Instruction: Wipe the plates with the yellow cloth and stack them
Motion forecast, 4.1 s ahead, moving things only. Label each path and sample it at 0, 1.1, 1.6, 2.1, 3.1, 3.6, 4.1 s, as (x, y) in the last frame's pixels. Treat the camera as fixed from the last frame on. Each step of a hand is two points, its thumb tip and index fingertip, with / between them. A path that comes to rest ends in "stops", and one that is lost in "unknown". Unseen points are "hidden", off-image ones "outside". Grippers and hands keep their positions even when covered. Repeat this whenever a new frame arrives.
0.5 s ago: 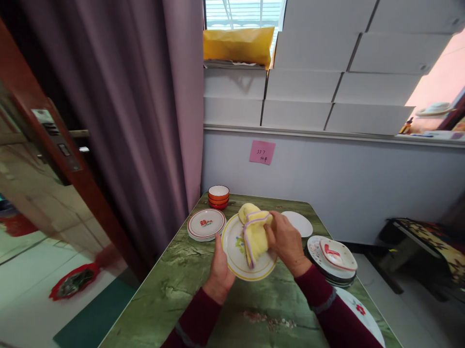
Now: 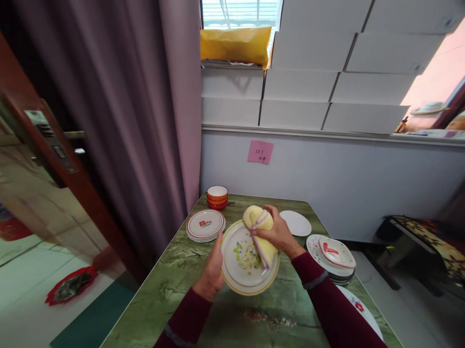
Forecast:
yellow cloth with purple trim: (260, 232) (272, 227) (263, 228) (269, 236) (240, 243) (254, 228) (285, 281)
yellow-rimmed floral plate: (250, 257) (245, 229) (248, 256) (228, 218) (252, 235) (236, 232) hidden
left hand: (227, 230)/(247, 226) (229, 232)/(233, 225) (237, 230)/(243, 228) (215, 216)/(215, 212) (226, 224)/(239, 219) (211, 222)/(223, 214) unknown
right hand: (252, 233)/(261, 209) (263, 226)/(266, 219) (260, 233)/(253, 222) (265, 237)/(275, 228) (242, 259)/(238, 240) (260, 245)/(255, 230) (264, 258)/(271, 257)

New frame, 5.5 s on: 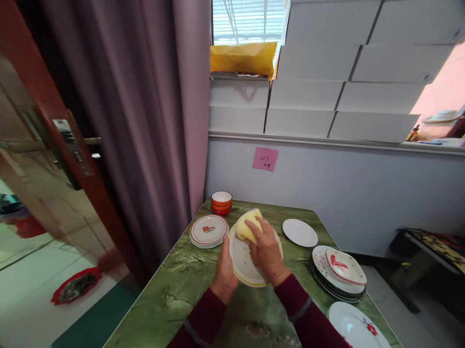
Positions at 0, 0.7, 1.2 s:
yellow cloth with purple trim: (248, 225) (278, 248) (274, 243)
yellow-rimmed floral plate: (254, 252) (245, 250) (249, 223)
left hand: (228, 233)/(243, 227) (226, 224)/(242, 224) (219, 222)/(233, 211)
right hand: (253, 242)/(247, 224) (272, 247)/(269, 237) (266, 238)/(271, 229)

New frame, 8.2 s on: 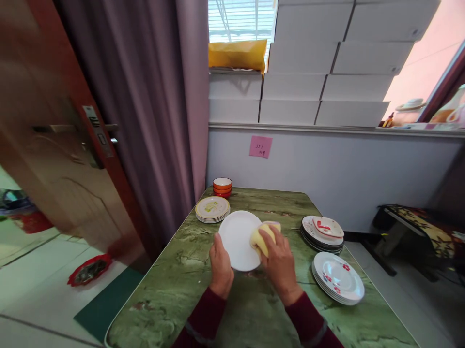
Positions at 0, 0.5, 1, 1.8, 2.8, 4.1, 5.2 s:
yellow cloth with purple trim: (263, 238) (273, 227) (275, 236) (278, 257) (277, 234) (278, 240) (269, 246)
plain white plate: (242, 241) (250, 250) (240, 249) (246, 255) (256, 231) (259, 227) (261, 249)
left hand: (218, 232)/(231, 233) (230, 234)/(238, 237) (229, 236)/(228, 233) (245, 235)/(247, 233) (240, 233)/(241, 229) (245, 231)/(247, 227) (253, 228)/(257, 231)
right hand: (261, 247)/(257, 232) (270, 230)/(272, 218) unknown

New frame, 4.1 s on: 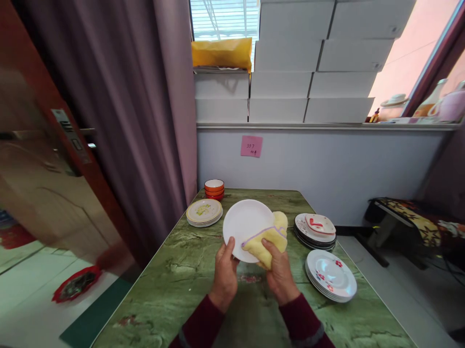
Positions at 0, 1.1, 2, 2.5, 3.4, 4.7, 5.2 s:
yellow cloth with purple trim: (269, 242) (260, 249) (248, 246) (238, 256) (263, 239) (251, 224) (254, 241)
plain white plate: (248, 230) (250, 253) (254, 251) (236, 234) (240, 256) (232, 233) (232, 243)
left hand: (233, 235)/(236, 231) (242, 232)/(247, 234) (235, 230)/(246, 235) (214, 227)/(228, 224) (220, 235)/(234, 231) (212, 224)/(222, 221) (212, 229)/(222, 225)
right hand: (262, 239)/(265, 234) (258, 249)/(263, 227) (252, 254)/(251, 238) (243, 268)/(239, 253) (268, 237)/(269, 221) (249, 234)/(247, 232) (260, 242)/(257, 227)

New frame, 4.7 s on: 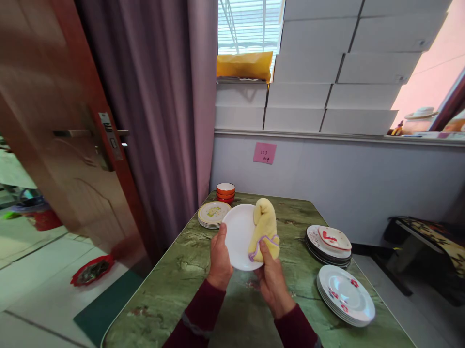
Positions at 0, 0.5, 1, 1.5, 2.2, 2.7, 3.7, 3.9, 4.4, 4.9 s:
yellow cloth with purple trim: (264, 230) (268, 246) (272, 247) (288, 233) (275, 227) (277, 250) (253, 251) (252, 256) (267, 227) (288, 246)
plain white plate: (245, 237) (245, 246) (250, 237) (259, 236) (261, 252) (246, 234) (255, 245) (258, 242) (250, 245) (240, 243)
left hand: (227, 225)/(236, 224) (227, 230)/(235, 228) (232, 223)/(239, 220) (241, 235)/(248, 232) (252, 226)/(256, 233) (224, 226)/(231, 225) (236, 236)/(249, 235) (237, 235)/(251, 237) (233, 235)/(242, 231) (222, 231)/(231, 229)
right hand: (262, 239)/(259, 237) (275, 248)/(271, 233) (268, 230)/(269, 228) (275, 234)/(272, 234) (272, 235)/(267, 231) (273, 243)/(270, 242) (252, 266)/(255, 250) (251, 266)/(255, 247) (270, 237)/(268, 219) (290, 246)/(292, 234)

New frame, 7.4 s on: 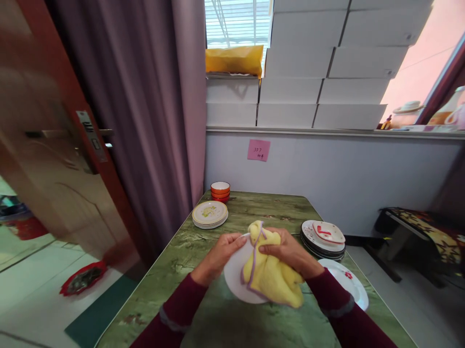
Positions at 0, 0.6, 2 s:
yellow cloth with purple trim: (270, 271) (266, 250) (252, 235)
plain white plate: (249, 270) (250, 247) hidden
left hand: (246, 236)/(248, 243) (244, 222)/(247, 223) unknown
right hand: (261, 249)/(259, 241) (265, 227)/(262, 224) (242, 249)/(250, 233)

